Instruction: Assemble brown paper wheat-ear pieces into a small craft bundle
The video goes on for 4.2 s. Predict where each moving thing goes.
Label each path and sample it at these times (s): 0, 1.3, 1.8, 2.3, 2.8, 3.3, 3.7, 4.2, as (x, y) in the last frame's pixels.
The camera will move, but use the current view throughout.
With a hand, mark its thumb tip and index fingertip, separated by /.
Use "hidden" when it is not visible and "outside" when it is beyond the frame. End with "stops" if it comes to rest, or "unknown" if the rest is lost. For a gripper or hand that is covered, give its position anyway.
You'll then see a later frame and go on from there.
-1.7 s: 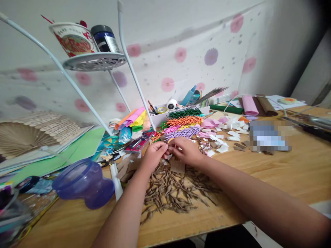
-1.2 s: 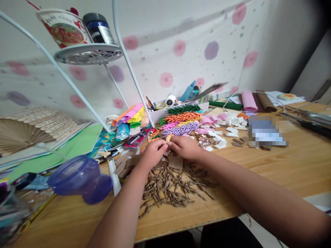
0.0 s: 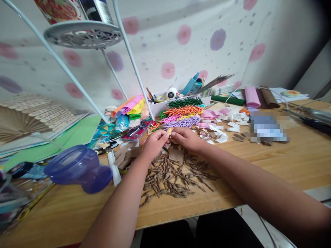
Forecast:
left hand: (168, 134)/(167, 140) (161, 135)/(160, 136) (160, 136)/(159, 134) (162, 138)/(166, 136) (163, 136)/(165, 133) (165, 137)/(166, 135) stops
right hand: (172, 134)/(175, 141) (204, 127)/(203, 125) (178, 132)/(177, 129) (180, 144)/(180, 144) (176, 146)/(172, 147) (191, 121)/(189, 120) (184, 138)/(184, 135) (197, 143)/(198, 141)

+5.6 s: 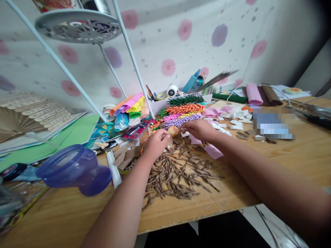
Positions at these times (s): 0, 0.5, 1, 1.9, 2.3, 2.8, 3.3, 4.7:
right hand: (184, 129)/(180, 130) (181, 138)/(187, 140) (184, 132)/(180, 134) (184, 128)/(183, 130) (188, 123)/(184, 123) (187, 119)/(190, 126) (184, 124)/(186, 125) (189, 118)/(188, 118)

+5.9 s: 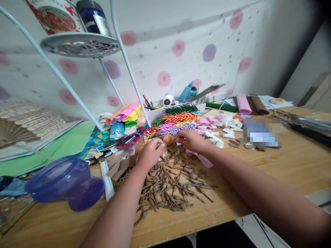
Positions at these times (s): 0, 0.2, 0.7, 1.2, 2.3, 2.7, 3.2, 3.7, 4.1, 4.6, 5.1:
left hand: (163, 145)/(163, 145) (163, 144)/(163, 145) (163, 144)/(163, 145) (164, 144)/(163, 145) (166, 144)/(166, 145) (166, 144)/(168, 145) (169, 145)/(170, 144) (169, 146)/(171, 147) (168, 144)/(169, 147) (168, 144)/(168, 149) (168, 145)/(165, 153)
right hand: (178, 140)/(176, 141) (178, 139)/(175, 140) (177, 138)/(177, 140) (176, 138)/(178, 141) (173, 144)/(170, 140) (170, 147)/(170, 148) (171, 146)/(170, 144) (169, 147)/(172, 147) (171, 146)/(170, 146) stops

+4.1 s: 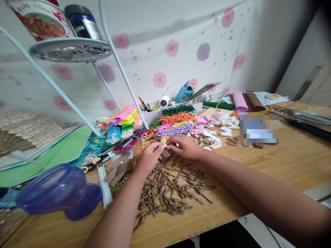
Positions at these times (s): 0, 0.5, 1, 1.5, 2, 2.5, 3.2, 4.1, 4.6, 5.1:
left hand: (164, 146)/(166, 148) (164, 146)/(165, 151) (165, 147)/(162, 156) (166, 149)/(164, 155) (166, 149)/(164, 156) (166, 150)/(165, 155) (171, 154)/(172, 155) (166, 148)/(168, 144) (166, 146)/(166, 147) (167, 149)/(169, 150)
right hand: (167, 148)/(167, 148) (168, 147)/(167, 147) (169, 148)/(167, 149) (168, 148)/(169, 148) (169, 150)/(166, 150) (170, 148)/(169, 148) (171, 158)/(173, 152) (168, 148)/(167, 147) (169, 146)/(168, 146) (168, 148)/(169, 145)

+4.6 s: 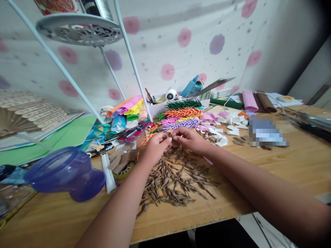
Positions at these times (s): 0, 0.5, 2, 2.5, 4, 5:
right hand: (175, 139)/(173, 139) (174, 141)/(175, 138) (173, 141)/(173, 142) (174, 142)/(173, 142) (185, 136)/(175, 121) (196, 113)/(173, 126)

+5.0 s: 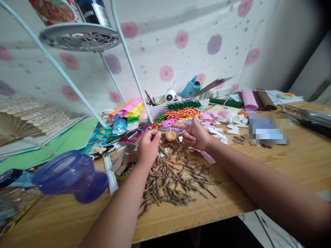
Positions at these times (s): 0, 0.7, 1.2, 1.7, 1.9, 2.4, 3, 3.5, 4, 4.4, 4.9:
left hand: (160, 133)/(160, 133) (165, 136)/(165, 137) (171, 140)/(172, 140) (171, 140)/(172, 142) (170, 139)/(171, 143) (171, 140)/(172, 142) (170, 140)/(172, 143) (171, 140)/(172, 146) (172, 142)/(172, 149) (171, 141)/(172, 147) (175, 144)/(174, 151)
right hand: (195, 114)/(172, 127) (173, 140)/(169, 133) (176, 141)/(173, 139) (174, 140)/(175, 143) (173, 145)/(171, 139) (174, 142)/(172, 139) (174, 141)/(174, 143) (173, 142)/(172, 139) (173, 138)/(181, 147) (173, 142)/(173, 141) (175, 139)/(180, 146)

